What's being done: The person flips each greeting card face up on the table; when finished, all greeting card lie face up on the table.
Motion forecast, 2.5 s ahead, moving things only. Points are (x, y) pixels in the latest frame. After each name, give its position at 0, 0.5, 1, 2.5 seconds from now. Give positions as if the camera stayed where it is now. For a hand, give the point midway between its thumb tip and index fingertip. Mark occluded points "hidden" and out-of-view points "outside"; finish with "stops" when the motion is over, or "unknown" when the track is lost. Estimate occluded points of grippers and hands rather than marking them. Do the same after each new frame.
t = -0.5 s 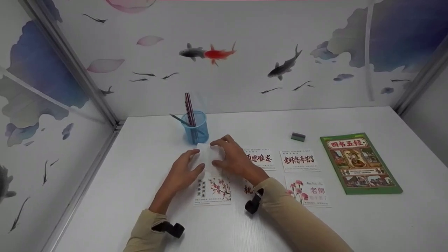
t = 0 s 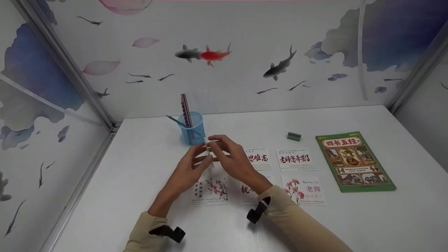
left hand: (214, 151) (210, 154) (209, 150) (206, 165)
right hand: (212, 143) (221, 147) (222, 146) (222, 167)

